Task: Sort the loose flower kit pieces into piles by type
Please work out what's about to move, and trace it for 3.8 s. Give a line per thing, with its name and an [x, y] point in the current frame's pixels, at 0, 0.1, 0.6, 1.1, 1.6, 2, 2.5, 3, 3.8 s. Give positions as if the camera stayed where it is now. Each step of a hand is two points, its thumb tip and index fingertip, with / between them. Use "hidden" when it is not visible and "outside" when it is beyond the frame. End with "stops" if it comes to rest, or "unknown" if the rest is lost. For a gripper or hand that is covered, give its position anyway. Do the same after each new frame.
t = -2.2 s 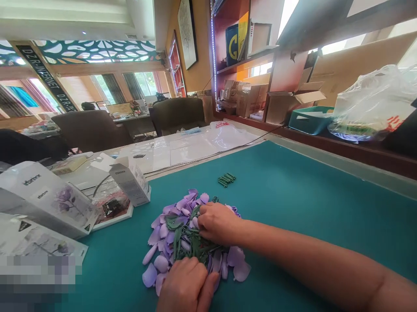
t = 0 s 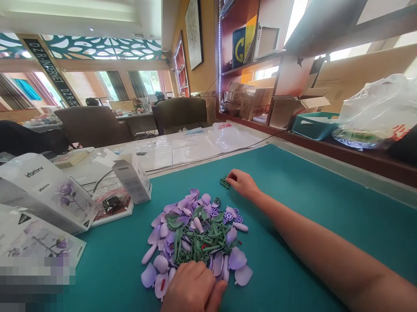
green plastic stem piece: hidden hidden hidden hidden [225, 212] [222, 195] [222, 189] [223, 187] [226, 182]
right hand: [228, 180]/[228, 182] [220, 191]/[220, 194] [231, 225]/[223, 226] [234, 230]/[232, 233] [226, 208]/[233, 211] [226, 196]/[229, 195] [224, 191]/[228, 188] [225, 189]/[229, 186] [229, 185]/[232, 181]

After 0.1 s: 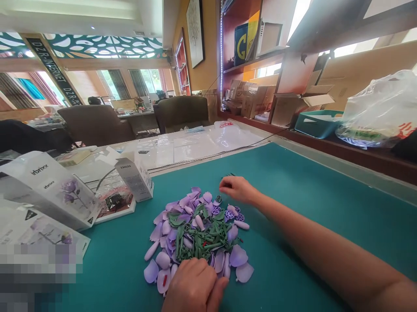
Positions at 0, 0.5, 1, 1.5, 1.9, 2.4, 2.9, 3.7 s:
green plastic stem piece: hidden hidden hidden [226, 210] [223, 194] [223, 187] [224, 185] [227, 181]
left hand: [220, 272]/[209, 297] [219, 275]/[210, 302] [226, 286]/[211, 304] [225, 284]/[210, 305] [172, 270]/[172, 285] outside outside outside
right hand: [222, 190]/[221, 192] [232, 223]/[224, 224] [235, 228]/[234, 231] [227, 206]/[235, 209] [228, 194]/[230, 193] [226, 189]/[230, 186] [227, 187]/[230, 184] [231, 183]/[234, 180]

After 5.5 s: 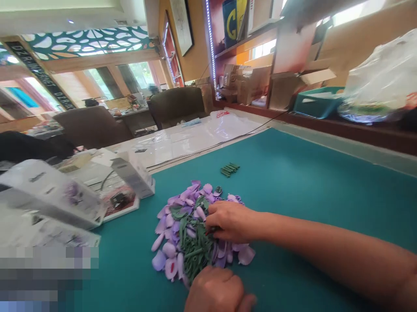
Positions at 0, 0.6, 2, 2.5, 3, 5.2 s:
green plastic stem piece: hidden [212, 230] [230, 163] hidden hidden hidden
right hand: [216, 234]/[212, 235] [213, 231]/[213, 233] [234, 164]/[233, 165] [220, 176]/[223, 180] [215, 236]/[210, 231] [238, 162]/[235, 159]

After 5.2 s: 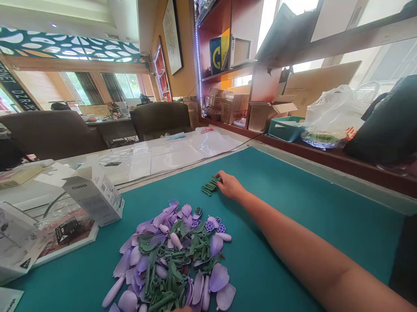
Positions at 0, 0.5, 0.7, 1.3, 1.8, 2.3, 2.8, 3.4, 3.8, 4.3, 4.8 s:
bunch of short green stems: hidden hidden hidden hidden hidden [139, 274] [139, 272] [157, 287] [114, 276] [118, 277] [126, 276]
right hand: [219, 182]/[216, 179] [211, 186]/[210, 187] [193, 208]/[190, 210] [183, 256]/[184, 253] [181, 250]/[179, 250] [166, 290]/[168, 288] [170, 289]/[172, 285] [169, 278]/[164, 277] outside outside [171, 263]/[168, 259]

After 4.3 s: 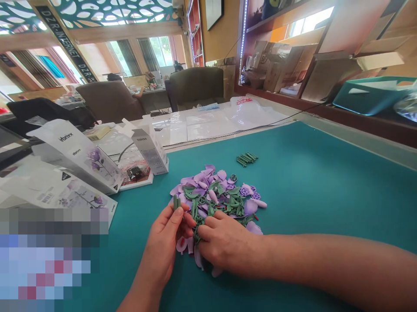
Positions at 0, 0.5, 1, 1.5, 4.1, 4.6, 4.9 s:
bunch of short green stems: [177, 204] [181, 206] [199, 215] [180, 208] [244, 148] [241, 153] [242, 151]
left hand: [185, 206]/[188, 209] [188, 208]/[192, 211] [204, 218]/[207, 221] [189, 209]/[193, 213] unknown
right hand: [203, 257]/[207, 251] [214, 206]/[211, 203] [206, 222]/[204, 218] [212, 238]/[212, 241] [246, 146]/[245, 145] [245, 152]/[241, 151] [247, 150]/[243, 150]

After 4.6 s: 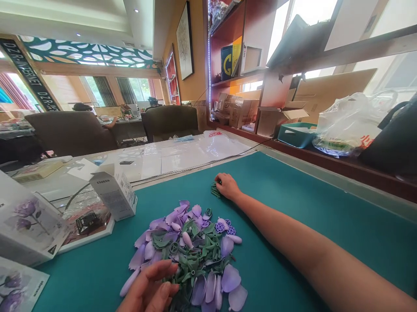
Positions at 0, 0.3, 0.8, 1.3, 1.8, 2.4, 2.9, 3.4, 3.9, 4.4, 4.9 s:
small bunch of green stems: hidden hidden hidden hidden [148, 272] [134, 284] [136, 288] [138, 291] [145, 276] [144, 274] [129, 275]
right hand: [219, 184]/[216, 183] [221, 183]/[217, 182] [180, 228]/[175, 234] [165, 268]/[164, 272] [157, 272]/[152, 267] [169, 276]/[169, 278] [169, 271]/[167, 271] [168, 255]/[165, 254] [159, 276]/[151, 273] [162, 279]/[151, 269] [173, 254]/[170, 257]

